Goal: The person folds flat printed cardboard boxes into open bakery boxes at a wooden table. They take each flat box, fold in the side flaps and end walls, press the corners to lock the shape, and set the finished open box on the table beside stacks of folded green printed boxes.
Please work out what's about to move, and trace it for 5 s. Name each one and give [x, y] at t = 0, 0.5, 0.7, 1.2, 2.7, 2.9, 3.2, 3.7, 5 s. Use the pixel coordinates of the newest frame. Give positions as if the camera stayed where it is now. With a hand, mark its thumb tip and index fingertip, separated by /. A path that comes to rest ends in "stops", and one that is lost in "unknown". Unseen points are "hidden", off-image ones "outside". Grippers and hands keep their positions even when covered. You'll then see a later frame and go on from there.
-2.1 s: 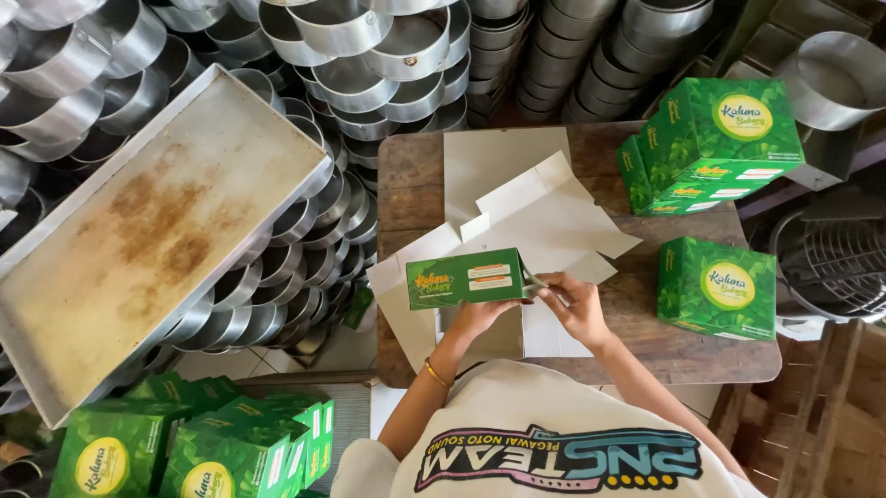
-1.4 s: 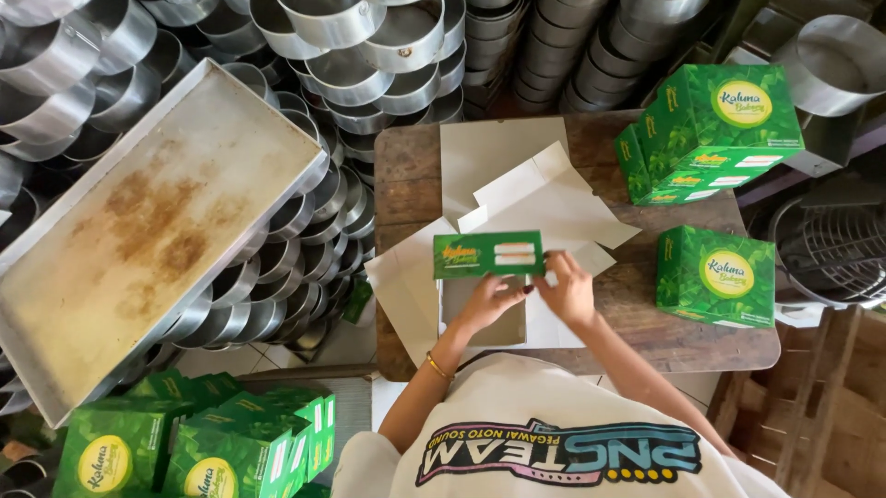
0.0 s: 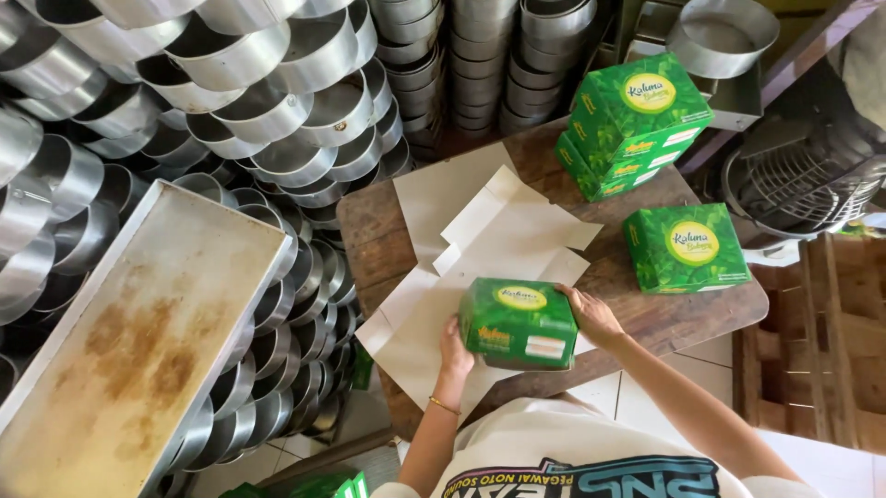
green printed bakery box: [518, 325] [549, 331] [565, 309] [595, 278] [842, 170] [853, 156] [827, 165] [766, 180] [766, 180]
green bakery box with white inside: [478, 271] [478, 271] [478, 271] [478, 271] [478, 271] [478, 271] [478, 271] [496, 290] [514, 263]
green printed bakery box: [685, 249] [685, 249] [685, 249] [685, 249] [685, 249] [715, 235] [727, 229] [738, 205] [738, 205]
left hand: [452, 313]/[475, 305] [492, 320]/[499, 321] [496, 323]/[503, 321] [509, 323]/[506, 314] [667, 273]/[631, 240] [674, 252]/[629, 231] [660, 245]/[629, 227] [439, 355]/[405, 356] [491, 349]/[505, 353]
right hand: [567, 311]/[559, 286] [583, 327]/[581, 338] [577, 330]/[574, 324] [601, 326]/[586, 318] [766, 263]/[761, 260] [741, 250]/[740, 252] [730, 235]/[731, 236] [750, 261]/[740, 272] [548, 380]/[528, 372]

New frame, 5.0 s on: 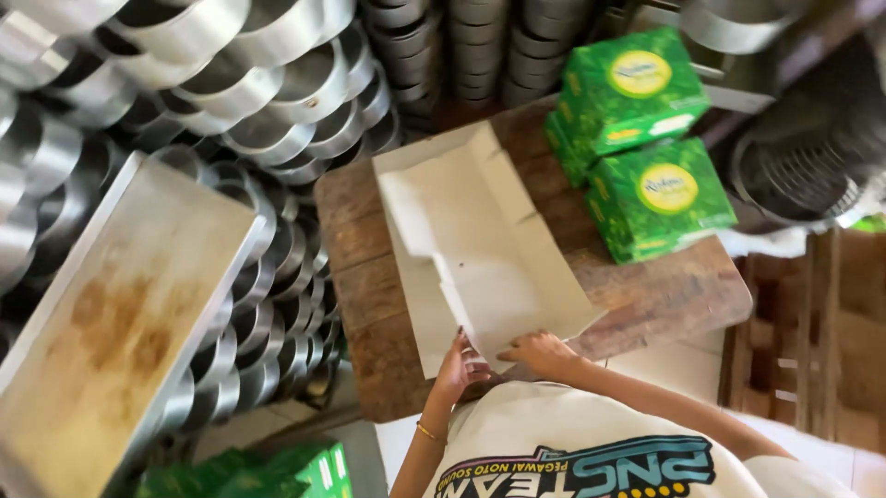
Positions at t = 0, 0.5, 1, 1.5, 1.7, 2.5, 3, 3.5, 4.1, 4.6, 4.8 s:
green bakery box with white inside: [478, 252] [482, 247] [486, 245] [483, 248] [494, 241] [490, 245] [483, 247] [486, 255] [483, 249] [468, 242] [472, 244]
left hand: [465, 334]/[480, 338] [469, 329]/[481, 332] [487, 341]/[484, 349] [487, 351]/[487, 353] [491, 340]/[492, 347] [483, 332]/[483, 346] [481, 339]/[475, 352] [492, 348]/[485, 356] [449, 341]/[446, 335] [427, 331]/[412, 312] [436, 325]/[415, 305]
right hand: [515, 366]/[496, 358] [512, 339]/[521, 343] [504, 351]/[505, 342] [501, 358]/[503, 347] [502, 350]/[503, 341] [492, 355]/[488, 343] [483, 346]/[488, 349] [497, 352]/[493, 349] [549, 310]/[563, 293] [530, 303]/[521, 309] [539, 309]/[532, 313]

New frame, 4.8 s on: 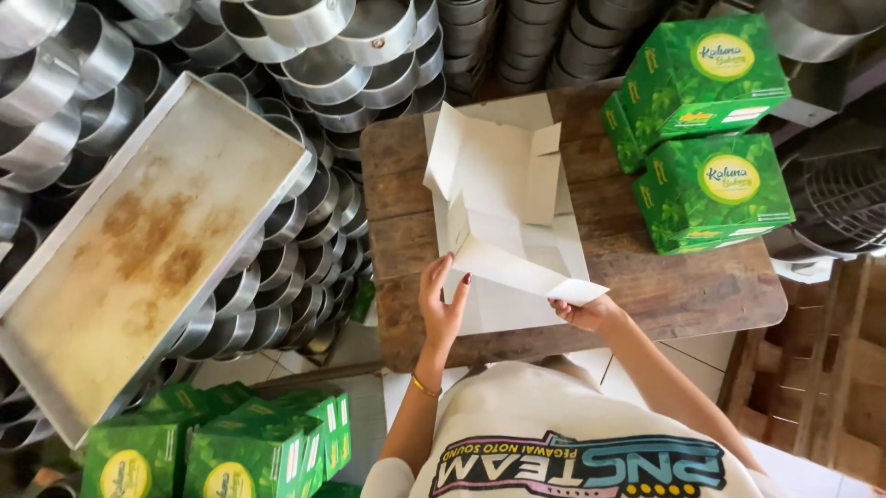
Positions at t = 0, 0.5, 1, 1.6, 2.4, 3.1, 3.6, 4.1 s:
green bakery box with white inside: [507, 210] [511, 215] [490, 233] [462, 253] [481, 251] [481, 250] [487, 250] [491, 248]
left hand: [466, 276]/[449, 252] [517, 326]/[515, 307] [515, 327]/[514, 328] [523, 339]/[526, 343] [526, 356]/[520, 356] [528, 361]/[513, 352] [520, 279]/[520, 286] [517, 258]/[518, 245]
right hand: [561, 286]/[554, 289] [548, 304]/[539, 305] [536, 323]/[541, 330] [528, 336]/[533, 339] [526, 352]/[524, 357] [520, 338]/[524, 349] [522, 279]/[555, 263] [530, 290]/[542, 289]

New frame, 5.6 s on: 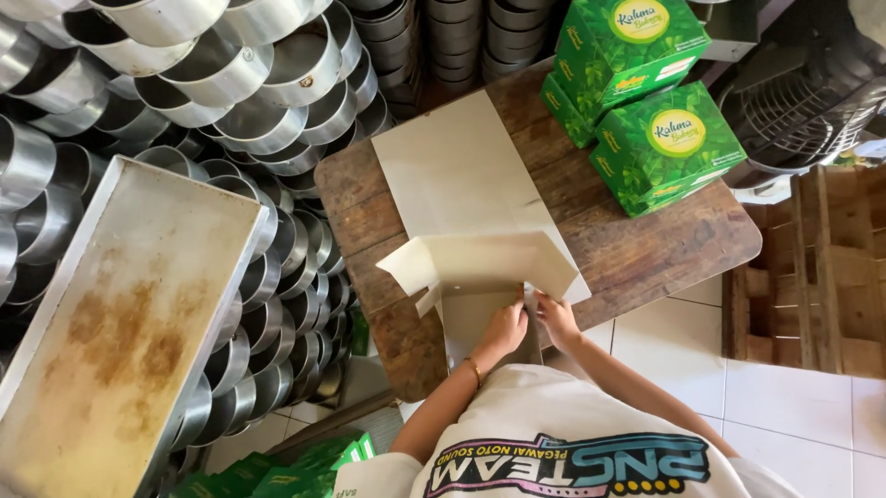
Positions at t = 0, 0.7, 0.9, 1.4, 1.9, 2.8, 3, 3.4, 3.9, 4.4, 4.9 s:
green bakery box with white inside: [483, 290] [481, 293] [477, 294] [496, 312] [532, 297] [559, 265] [529, 309] [550, 318] stops
left hand: [525, 312]/[524, 304] [525, 302]/[534, 296] [521, 306]/[525, 307] [447, 312]/[411, 289] [485, 301]/[469, 274] [485, 320]/[489, 307] [482, 311]/[485, 298] [468, 301]/[503, 307] [468, 335]/[491, 338] [480, 327]/[493, 326] [490, 329]/[495, 324]
right hand: [537, 296]/[534, 295] [529, 295]/[527, 297] [525, 304]/[525, 300] [532, 290]/[531, 287] [514, 293]/[536, 279] [510, 276]/[512, 272] [501, 297]/[498, 290] [503, 286]/[501, 279] [563, 291]/[561, 284] [590, 313]/[587, 307] [634, 321]/[630, 316]

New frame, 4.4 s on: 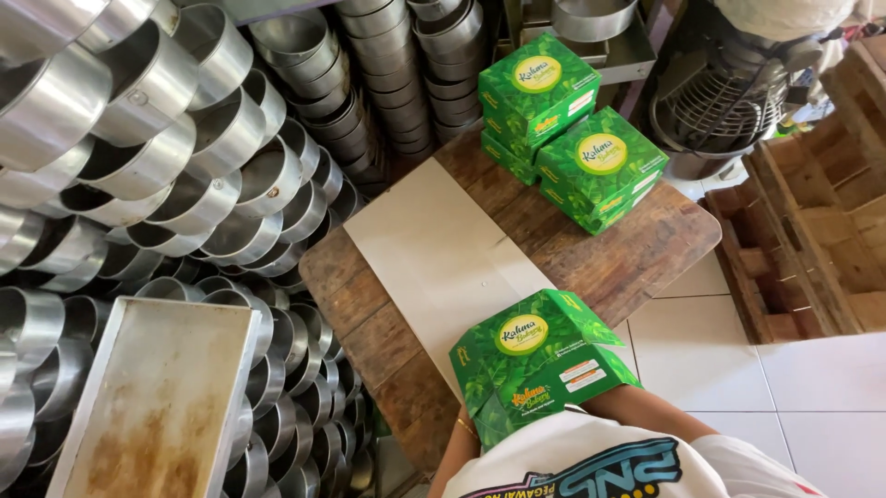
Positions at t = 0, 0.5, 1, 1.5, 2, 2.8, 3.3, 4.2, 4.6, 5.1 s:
green bakery box with white inside: [539, 367] [540, 364] [534, 361] [518, 336] [520, 328] [525, 328] [525, 328] [531, 343] [540, 351] [492, 350]
left hand: [478, 385]/[491, 381] [492, 384]/[496, 378] [479, 368]/[411, 345] [460, 351]/[456, 346] [456, 353]/[456, 343] [473, 358]/[467, 350] [470, 351]/[471, 348] [476, 356]/[468, 353] [477, 356]/[473, 353] [431, 343]/[427, 341]
right hand: [575, 348]/[571, 343] [615, 348]/[610, 343] [497, 333]/[495, 330] [482, 367]/[479, 346] [488, 332]/[496, 319] [493, 363]/[490, 356] [487, 364]/[487, 358] [488, 353]/[480, 344] [505, 345]/[502, 338] [557, 327]/[555, 308]

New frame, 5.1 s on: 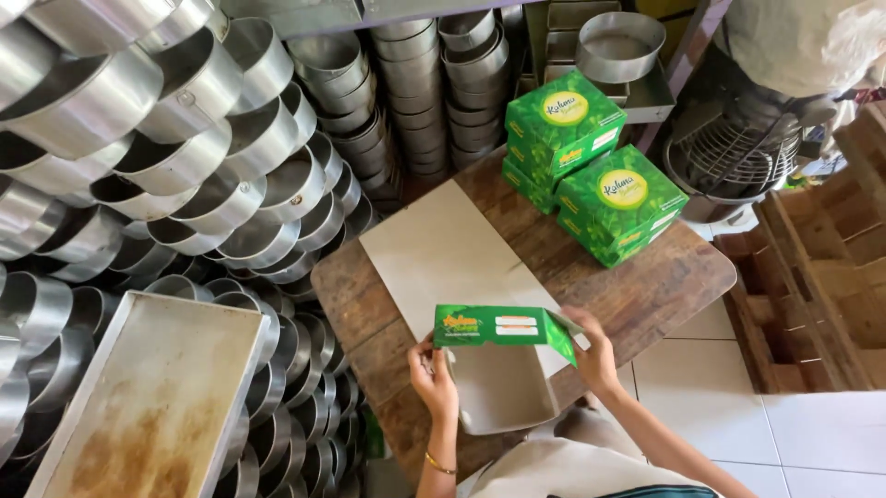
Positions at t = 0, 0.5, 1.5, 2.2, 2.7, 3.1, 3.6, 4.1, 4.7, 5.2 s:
green bakery box with white inside: [498, 357] [487, 348] [473, 354] [472, 360] [472, 368] [495, 369] [509, 363] [511, 366] [514, 372] [510, 343]
left hand: [438, 347]/[434, 345] [454, 351]/[420, 345] [514, 359]/[514, 349] [517, 366]/[510, 349] [524, 363]/[513, 343] [536, 349]/[531, 337] [481, 417]/[482, 401] [448, 394]/[451, 382] [474, 393]/[483, 391] [479, 382]/[478, 369]
right hand: [565, 337]/[564, 318] [554, 336]/[539, 308] [533, 343]/[530, 336] [539, 361]/[539, 356] [539, 353]/[533, 350] [539, 354]/[538, 324] [546, 343]/[544, 313] [540, 339]/[524, 310] [565, 342]/[568, 323] [573, 364]/[560, 330]

